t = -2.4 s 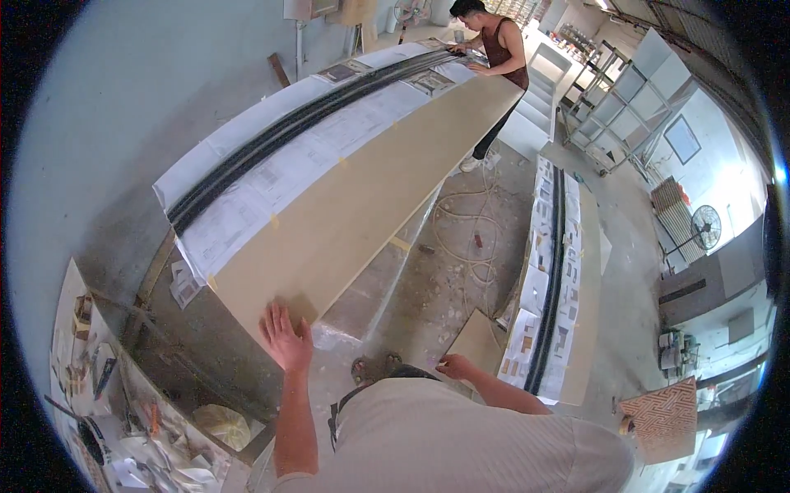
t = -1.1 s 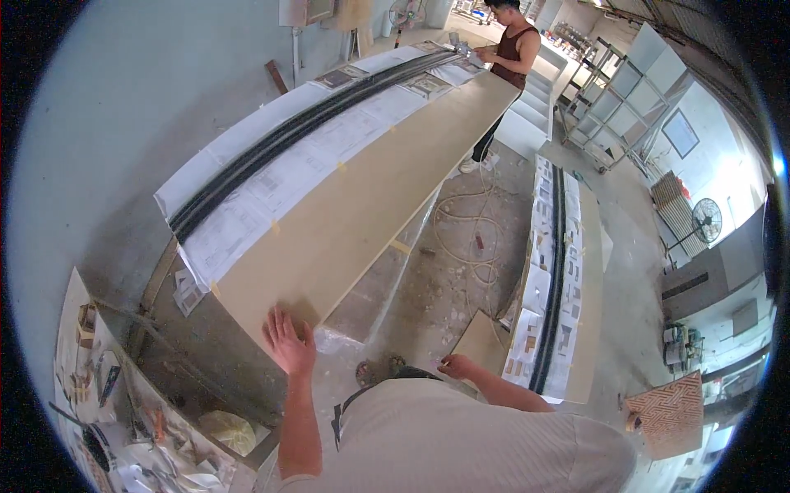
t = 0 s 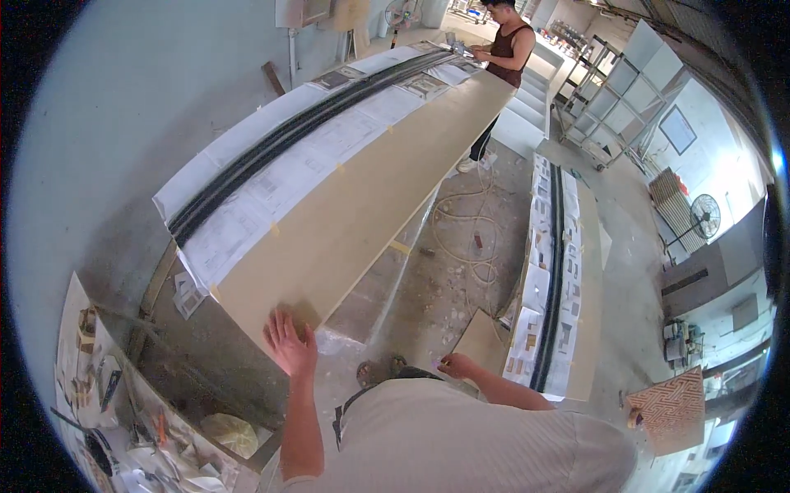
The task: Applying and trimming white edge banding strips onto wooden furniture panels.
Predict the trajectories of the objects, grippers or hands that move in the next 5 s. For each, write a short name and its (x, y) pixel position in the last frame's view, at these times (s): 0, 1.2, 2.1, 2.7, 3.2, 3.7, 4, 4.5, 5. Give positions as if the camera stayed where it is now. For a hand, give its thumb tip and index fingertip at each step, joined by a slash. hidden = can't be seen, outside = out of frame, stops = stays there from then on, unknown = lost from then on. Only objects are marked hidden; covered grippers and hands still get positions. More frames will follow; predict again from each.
left hand: (305, 327)/(287, 313) (305, 327)/(286, 313) (304, 328)/(286, 313) (305, 328)/(285, 312) (305, 328)/(287, 314) (303, 328)/(287, 315) (300, 327)/(284, 316) (288, 328)/(271, 325) (317, 287)/(281, 306)
right hand: (436, 368)/(442, 363) (436, 366)/(442, 360) (437, 368)/(442, 362) (436, 367)/(442, 362) (437, 367)/(444, 363) (438, 364)/(443, 357) (431, 325)/(431, 319) (423, 182)/(421, 178) (424, 172)/(423, 165)

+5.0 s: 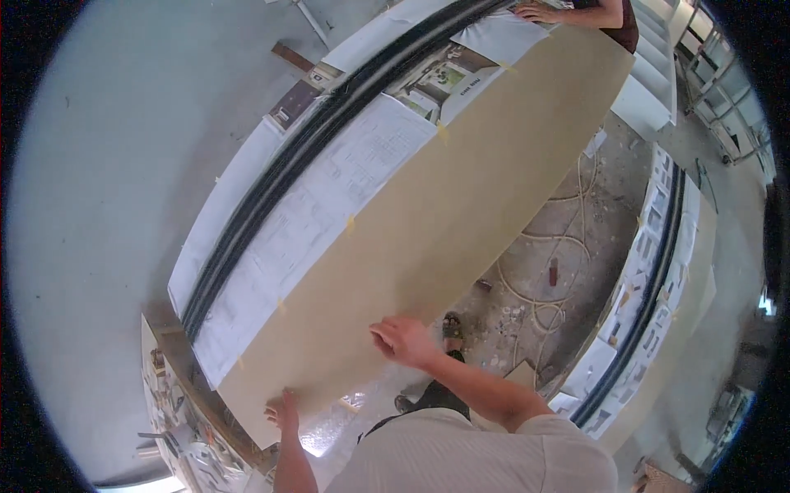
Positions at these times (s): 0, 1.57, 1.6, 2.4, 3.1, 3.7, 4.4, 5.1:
left hand: (293, 394)/(268, 400) outside outside outside outside outside outside outside
right hand: (378, 337)/(375, 330) (285, 372)/(284, 365) (284, 370)/(283, 364) (214, 446)/(206, 440) (217, 463)/(209, 456) outside outside outside

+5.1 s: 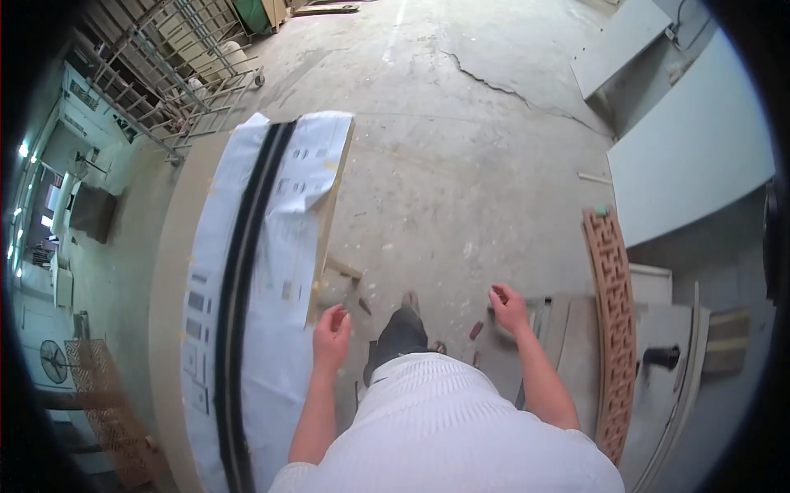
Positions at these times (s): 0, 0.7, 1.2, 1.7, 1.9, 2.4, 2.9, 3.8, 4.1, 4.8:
left hand: (351, 318)/(345, 307) (451, 75)/(443, 75) (455, 68)/(446, 75) outside outside outside outside (656, 40)/(654, 41) (666, 53)/(664, 54) (723, 116)/(722, 117)
right hand: (492, 296)/(494, 290) (534, 186)/(535, 191) (562, 56)/(563, 60) (556, 49)/(556, 53) (567, 33)/(568, 38) (585, 15)/(586, 18) (599, 21)/(600, 24) (639, 46)/(638, 47) (674, 70)/(675, 73) (705, 113)/(703, 113)

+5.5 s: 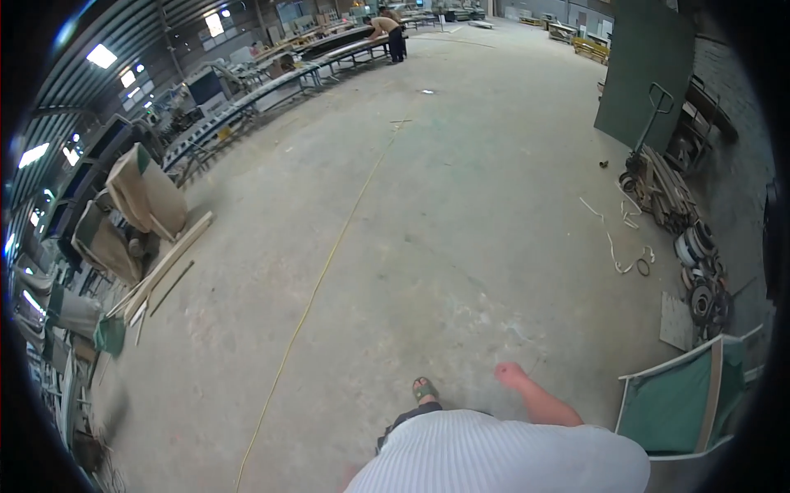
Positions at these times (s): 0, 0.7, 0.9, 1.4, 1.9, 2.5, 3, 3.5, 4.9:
small dark blade-like strip: hidden hidden hidden hidden hidden (382, 112) (382, 112) (382, 112) (370, 76)
left hand: (362, 456)/(355, 455) (359, 188)/(357, 194) (348, 155)/(347, 160) (341, 105)/(341, 110) (334, 100)/(334, 103) (326, 75)/(328, 78) (328, 71)/(328, 72) (343, 85)/(341, 87) (348, 74)/(348, 77)
right hand: (494, 373)/(496, 370) (432, 173)/(435, 176) (414, 138)/(418, 141) (387, 104)/(388, 111) (374, 87)/(373, 90) (361, 66)/(362, 69) (373, 70)/(374, 72) (378, 106)/(378, 107) (369, 75)/(369, 76)

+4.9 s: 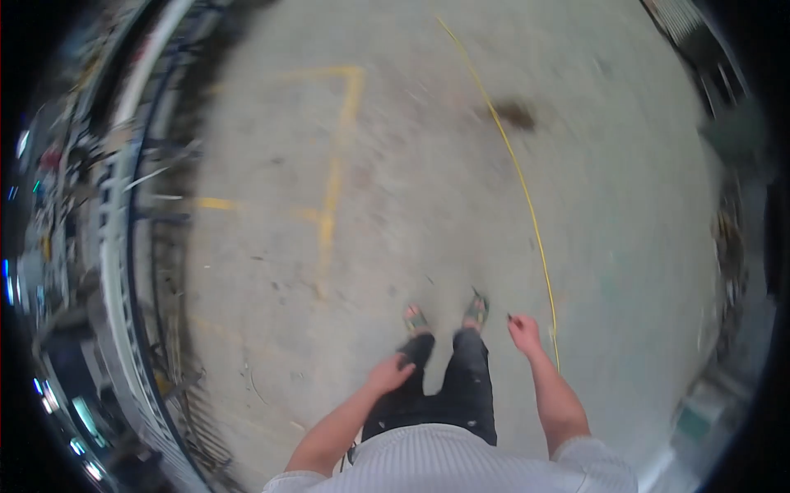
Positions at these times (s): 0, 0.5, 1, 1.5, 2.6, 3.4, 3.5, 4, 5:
small dark blade-like strip: (510, 318) (448, 247) outside outside outside hidden hidden hidden hidden
left hand: (412, 366)/(401, 356) (281, 322)/(273, 319) (217, 193)/(222, 201) (176, 48)/(177, 50) (179, 32)/(178, 39) (157, 25)/(151, 30) (156, 25)/(149, 30) (162, 18)/(154, 25) (163, 18)/(155, 25)
right hand: (510, 323)/(511, 323) (447, 247)/(446, 247) outside outside outside outside outside outside outside

